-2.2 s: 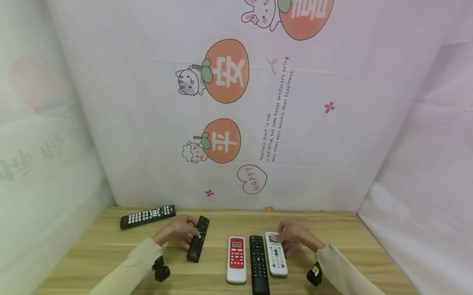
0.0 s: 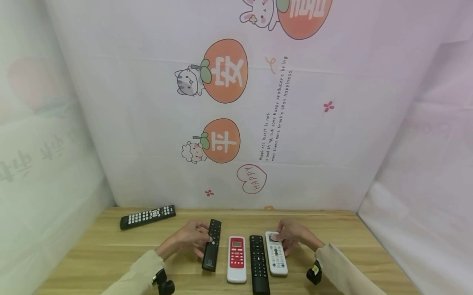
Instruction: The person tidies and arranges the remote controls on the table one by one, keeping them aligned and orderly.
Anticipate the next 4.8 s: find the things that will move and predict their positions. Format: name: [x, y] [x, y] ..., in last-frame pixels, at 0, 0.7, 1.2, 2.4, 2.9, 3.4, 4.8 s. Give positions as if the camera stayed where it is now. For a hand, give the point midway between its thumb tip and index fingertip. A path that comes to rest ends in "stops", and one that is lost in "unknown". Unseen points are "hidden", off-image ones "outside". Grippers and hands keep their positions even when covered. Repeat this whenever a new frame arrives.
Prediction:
slim black remote with dark buttons: [211, 245] [214, 252] [215, 257] stops
left hand: [215, 236] [217, 242] [217, 247] [218, 248] [218, 247] [215, 238] [195, 219]

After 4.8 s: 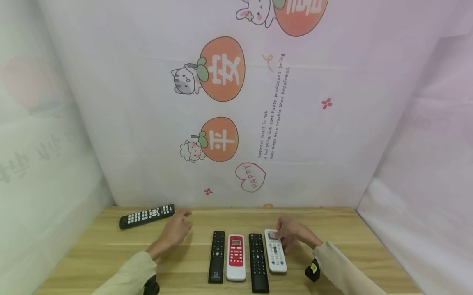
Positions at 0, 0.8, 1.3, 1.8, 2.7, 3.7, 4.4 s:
large black remote with white buttons: [147, 216] [147, 216] [147, 216] [147, 217] [152, 223] hidden [159, 239]
left hand: [195, 218] [175, 211] [167, 210] [163, 212] [166, 217] unknown

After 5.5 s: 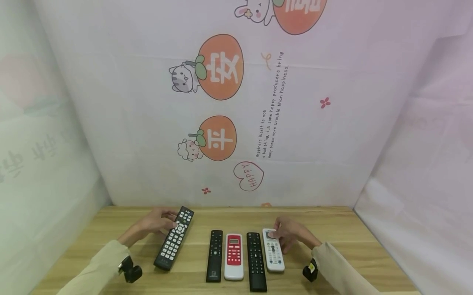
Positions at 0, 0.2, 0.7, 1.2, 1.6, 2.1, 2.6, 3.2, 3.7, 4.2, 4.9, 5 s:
large black remote with white buttons: [174, 238] [178, 240] [182, 249] [188, 255] stops
left hand: [181, 220] [184, 222] [187, 231] [192, 236] stops

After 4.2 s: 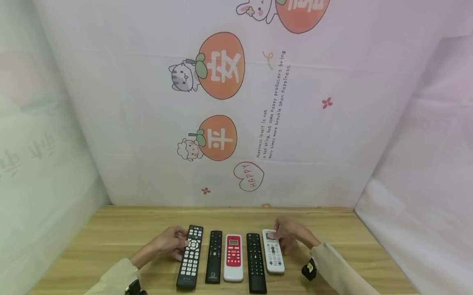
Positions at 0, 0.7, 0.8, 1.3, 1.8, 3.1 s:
left hand: [192, 239] [192, 239] [192, 239] [192, 239] [192, 240] [190, 224]

